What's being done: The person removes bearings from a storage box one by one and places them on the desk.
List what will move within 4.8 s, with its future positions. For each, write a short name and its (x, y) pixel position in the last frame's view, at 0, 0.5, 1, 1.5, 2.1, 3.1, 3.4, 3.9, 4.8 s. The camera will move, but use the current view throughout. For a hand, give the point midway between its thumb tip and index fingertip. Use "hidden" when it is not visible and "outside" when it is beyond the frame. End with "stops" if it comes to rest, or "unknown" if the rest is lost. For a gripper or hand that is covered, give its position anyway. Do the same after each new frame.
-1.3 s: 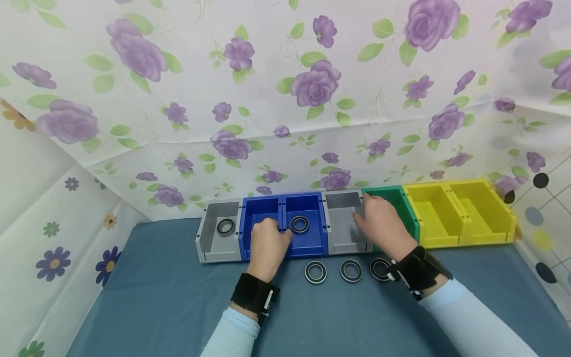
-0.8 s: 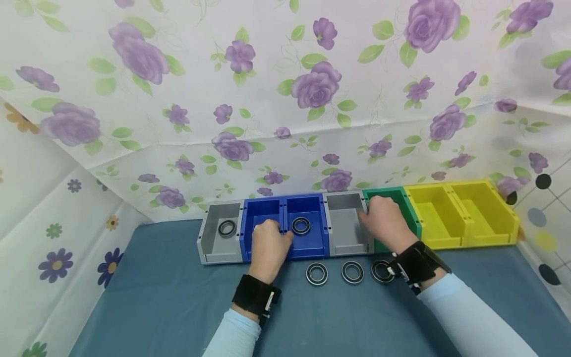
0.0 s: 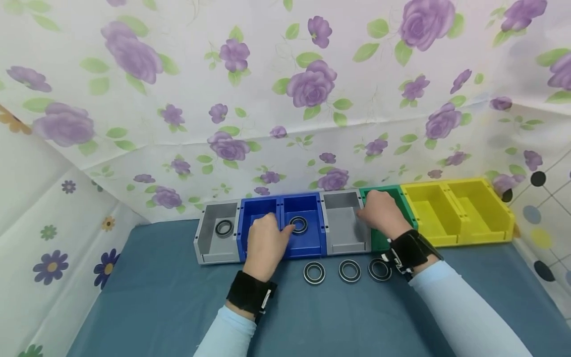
black and silver ball bearing: (298, 225) hidden hidden hidden hidden (295, 221) (287, 227) (275, 245) (283, 274)
left hand: (285, 225) (308, 221) (309, 221) (309, 229) (308, 231) (298, 217) (292, 222) (283, 239) (288, 270)

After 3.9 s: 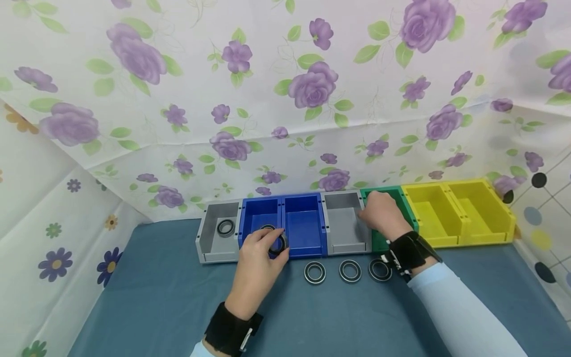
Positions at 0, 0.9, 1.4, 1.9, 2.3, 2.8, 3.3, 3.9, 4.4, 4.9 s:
black and silver ball bearing: (276, 244) (284, 273) stops
left hand: (283, 238) (289, 269) (292, 273) (291, 272) (283, 247) (270, 223) (272, 225) stops

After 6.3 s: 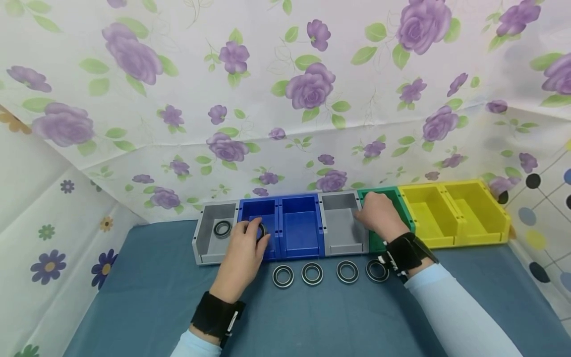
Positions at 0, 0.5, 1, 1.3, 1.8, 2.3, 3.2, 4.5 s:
black and silver ball bearing: (258, 232) (250, 241) (246, 256) (248, 266) (255, 277) stops
left hand: (262, 226) (255, 235) (252, 250) (253, 258) (260, 272) (261, 275) (254, 259) (228, 220)

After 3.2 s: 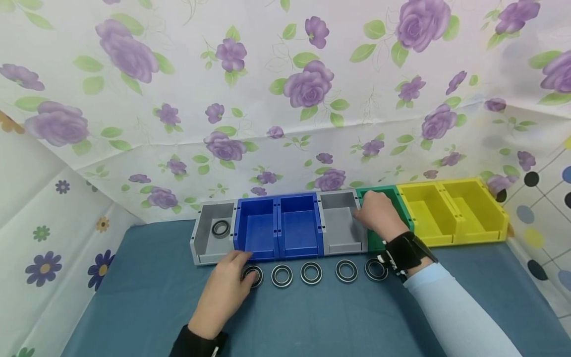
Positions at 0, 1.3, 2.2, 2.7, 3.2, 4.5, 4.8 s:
black and silver ball bearing: (220, 228) hidden hidden (224, 230) (224, 234) (210, 238) (213, 253)
left hand: (253, 259) (226, 220) (227, 225) (227, 228) (225, 234) (214, 232) (217, 247)

